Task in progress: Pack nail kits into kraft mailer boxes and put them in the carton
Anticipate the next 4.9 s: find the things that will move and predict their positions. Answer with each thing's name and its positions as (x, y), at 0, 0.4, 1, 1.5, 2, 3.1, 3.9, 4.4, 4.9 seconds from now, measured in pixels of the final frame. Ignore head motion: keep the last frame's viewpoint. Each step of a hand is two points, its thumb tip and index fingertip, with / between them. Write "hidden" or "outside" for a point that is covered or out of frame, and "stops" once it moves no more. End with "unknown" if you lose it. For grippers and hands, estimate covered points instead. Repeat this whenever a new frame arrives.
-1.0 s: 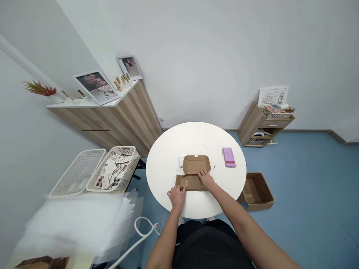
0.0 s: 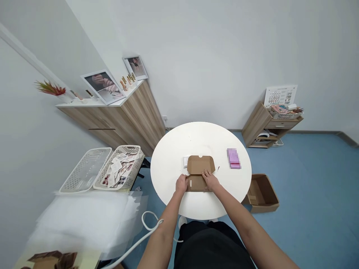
kraft mailer box: (200, 175) (201, 175) (201, 174) (200, 174) (203, 174) (205, 160) (208, 160) (204, 161) (204, 168)
foam-wrapped nail kit: (186, 162) (186, 162) (186, 162) (186, 162) (186, 162) (187, 158) (206, 168) stops
left hand: (186, 180)/(188, 178) (190, 179)/(190, 178) (193, 184)/(191, 185) (194, 182)/(191, 182) (194, 180)/(193, 181) (188, 158)/(183, 157) (201, 163)/(201, 160) (196, 152)/(194, 151) (194, 165)/(197, 160)
right hand: (205, 191)/(202, 172) (204, 191)/(201, 172) (205, 191)/(202, 172) (204, 192)/(201, 173) (206, 191)/(204, 171) (207, 175)/(207, 160) (219, 159)/(222, 157) (214, 154)/(214, 152) (217, 163)/(212, 160)

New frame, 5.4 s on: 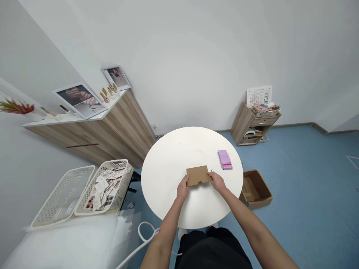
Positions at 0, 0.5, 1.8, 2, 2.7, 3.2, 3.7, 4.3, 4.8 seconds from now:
kraft mailer box: (198, 176) (198, 180) (193, 174) (193, 174) (194, 173) (195, 173) (194, 175) (226, 198) (293, 213)
left hand: (188, 186)/(189, 174) (188, 192)/(190, 180) (181, 171)/(182, 174) (181, 172)/(182, 174) (180, 172)/(182, 173) (183, 181)/(185, 168) (183, 183)/(184, 169) (216, 202)/(218, 195) (285, 218)/(281, 208)
right hand: (214, 181)/(207, 172) (213, 189)/(206, 177) (202, 171)/(201, 171) (203, 171)/(201, 169) (204, 172)/(202, 167) (205, 173)/(201, 166) (207, 177)/(201, 169) (236, 206)/(233, 192) (309, 222)/(299, 208)

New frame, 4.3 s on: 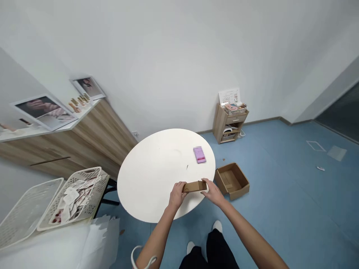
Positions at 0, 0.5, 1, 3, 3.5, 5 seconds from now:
kraft mailer box: (195, 187) (252, 191) (250, 172) hidden hidden hidden
left hand: (186, 192)/(188, 186) (246, 196)/(244, 189) (238, 190)/(234, 187) (211, 206)/(201, 199) (180, 249)/(174, 239) (35, 253)/(22, 246)
right hand: (203, 192)/(201, 180) (263, 194)/(256, 185) (257, 174)/(251, 169) (233, 189)/(229, 190) (174, 221)/(174, 222) (38, 238)/(34, 239)

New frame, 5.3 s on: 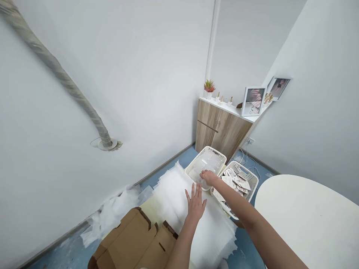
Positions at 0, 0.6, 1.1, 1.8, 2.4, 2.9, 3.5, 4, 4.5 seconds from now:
clear plastic case: (202, 177) (284, 216) outside outside outside outside (326, 262) (329, 262) (329, 262)
left hand: (204, 198)/(202, 185) (273, 210)/(270, 201) outside outside outside (335, 261)/(330, 261) (293, 237)/(290, 231) (240, 207)/(234, 194) (240, 209)/(234, 196)
right hand: (207, 182)/(202, 180) (283, 208)/(276, 199) outside outside outside outside (335, 268)/(338, 261) (265, 199)/(266, 189) (230, 173)/(235, 167)

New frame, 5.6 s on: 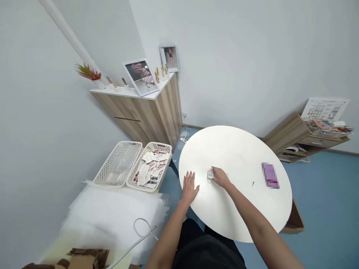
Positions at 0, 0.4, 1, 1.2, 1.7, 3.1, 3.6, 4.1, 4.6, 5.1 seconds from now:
clear plastic case: (212, 176) (212, 176) (221, 176) (220, 177) (220, 177) (227, 166) stops
printed nail kit packet: (211, 175) (212, 175) (215, 177) (218, 178) (219, 177) (227, 166) stops
white foam sheet: hidden hidden hidden hidden hidden (127, 218) (127, 218) (122, 219) (119, 223) (179, 193)
left hand: (196, 185)/(195, 172) (209, 191)/(209, 178) (214, 187)/(212, 177) (215, 192)/(216, 181) (213, 192)/(217, 180) (203, 192)/(201, 185) (140, 243)/(133, 231) (126, 239)/(130, 240) (136, 251)/(145, 243) (188, 218)/(194, 216)
right hand: (214, 178)/(211, 167) (214, 181)/(212, 169) (229, 176)/(227, 175) (225, 175)/(222, 172) (223, 188)/(217, 178) (214, 172)/(213, 162) (160, 221)/(153, 213) (147, 227)/(142, 220) (146, 204)/(150, 200) (208, 183)/(207, 183)

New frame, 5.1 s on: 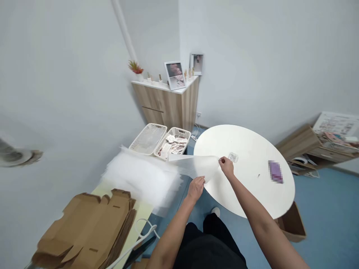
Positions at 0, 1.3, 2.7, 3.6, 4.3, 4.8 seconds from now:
clear plastic case: (233, 158) (231, 157) (235, 169) (238, 173) stops
printed nail kit packet: (233, 158) (231, 157) (235, 169) hidden hidden hidden
white foam sheet: (194, 167) (223, 165) (234, 165) (240, 165) (239, 163) (241, 161)
left hand: (201, 183)/(206, 184) (227, 182)/(229, 172) (229, 186)/(235, 178) (233, 176)/(235, 177) (236, 179)/(244, 173) (234, 175)/(241, 172)
right hand: (220, 161)/(219, 162) (234, 161)/(234, 153) (234, 169)/(242, 167) (248, 180)/(247, 181) (247, 175)/(246, 175) (243, 178)/(239, 171)

